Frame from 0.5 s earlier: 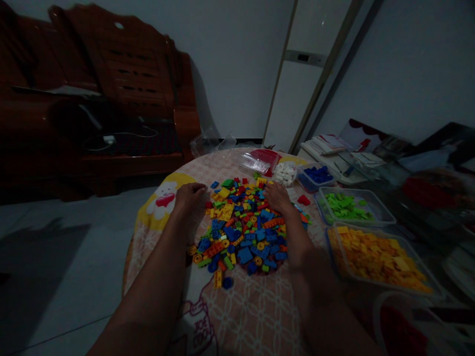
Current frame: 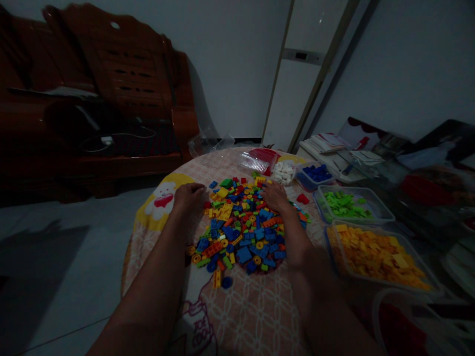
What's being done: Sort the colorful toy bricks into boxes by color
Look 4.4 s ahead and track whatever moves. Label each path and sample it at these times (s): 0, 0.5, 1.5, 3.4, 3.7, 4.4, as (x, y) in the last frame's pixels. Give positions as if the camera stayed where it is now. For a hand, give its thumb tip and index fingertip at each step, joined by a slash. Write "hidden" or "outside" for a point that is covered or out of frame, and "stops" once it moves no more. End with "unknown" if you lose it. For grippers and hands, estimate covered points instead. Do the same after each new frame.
right hand: (261, 192)/(259, 192) (301, 176)/(296, 175) (261, 193)/(254, 194) (308, 185)/(312, 176) unknown

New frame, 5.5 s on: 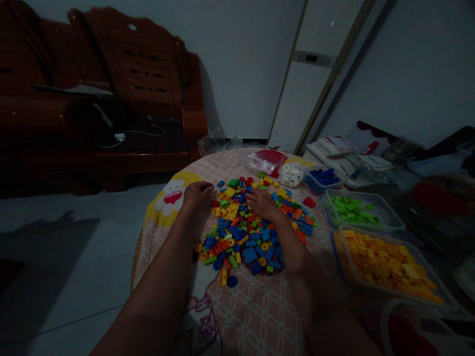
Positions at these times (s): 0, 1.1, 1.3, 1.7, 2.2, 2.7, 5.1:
right hand: (247, 201)/(245, 198) (288, 181)/(285, 176) (311, 179)/(313, 172) (285, 181)/(281, 175) (249, 199)/(246, 204) (243, 204)/(241, 207) (249, 198)/(246, 204)

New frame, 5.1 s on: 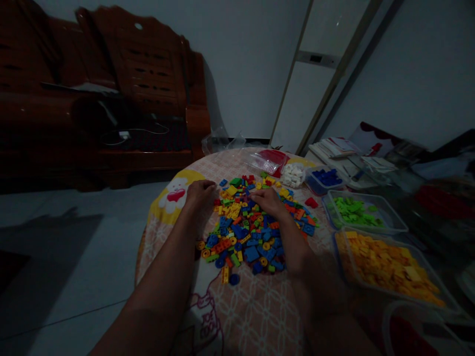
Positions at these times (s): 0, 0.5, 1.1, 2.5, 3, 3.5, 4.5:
small dark blue brick: (250, 195) (269, 184) hidden hidden hidden hidden hidden
right hand: (251, 198)/(248, 204) (273, 185)/(272, 187) (320, 184)/(323, 181) (266, 200)/(259, 199) (254, 206)/(250, 203) (252, 206)/(249, 199) (322, 182)/(330, 172)

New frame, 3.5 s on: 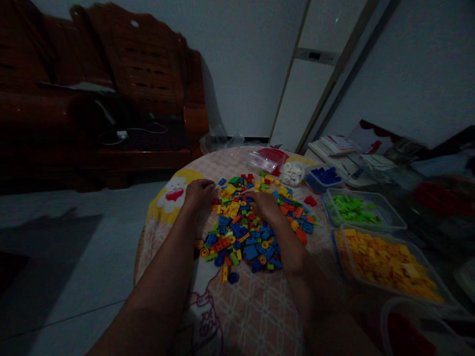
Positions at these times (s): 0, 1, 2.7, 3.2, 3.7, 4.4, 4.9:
left hand: (212, 188)/(214, 185) (212, 188)/(215, 186) (212, 187)/(215, 185) (213, 188)/(215, 185) (212, 186)/(215, 184) (223, 178)/(225, 176) (262, 195)/(261, 192)
right hand: (251, 204)/(247, 198) (321, 180)/(329, 170) (288, 213)/(292, 213) (286, 206)/(286, 204) (309, 183)/(310, 179) (274, 208)/(273, 207) (261, 197)/(265, 190)

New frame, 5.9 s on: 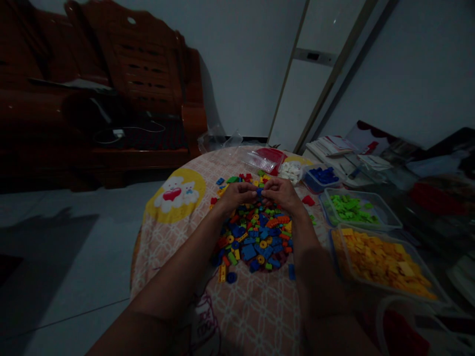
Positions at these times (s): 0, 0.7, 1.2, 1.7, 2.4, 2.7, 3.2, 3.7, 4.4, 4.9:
left hand: (260, 195)/(259, 191) (241, 180)/(239, 179) (235, 178)/(231, 178) (222, 175)/(220, 175) stops
right hand: (259, 193)/(264, 190) (320, 179)/(327, 177) (330, 176)/(337, 178) (293, 189)/(294, 188) (265, 221)/(268, 219) (269, 219)/(269, 219) (274, 195)/(278, 199) unknown

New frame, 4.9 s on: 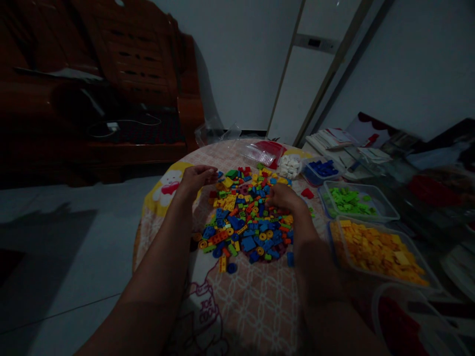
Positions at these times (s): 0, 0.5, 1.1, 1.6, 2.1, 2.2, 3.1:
small dark blue brick: (261, 206) (260, 204) (267, 188) hidden hidden hidden hidden
right hand: (269, 205)/(271, 203) (260, 217)/(261, 213) (269, 189)/(266, 187) (316, 169)/(324, 162) (268, 193)/(266, 194) (263, 198)/(260, 198) (310, 174)/(314, 171)

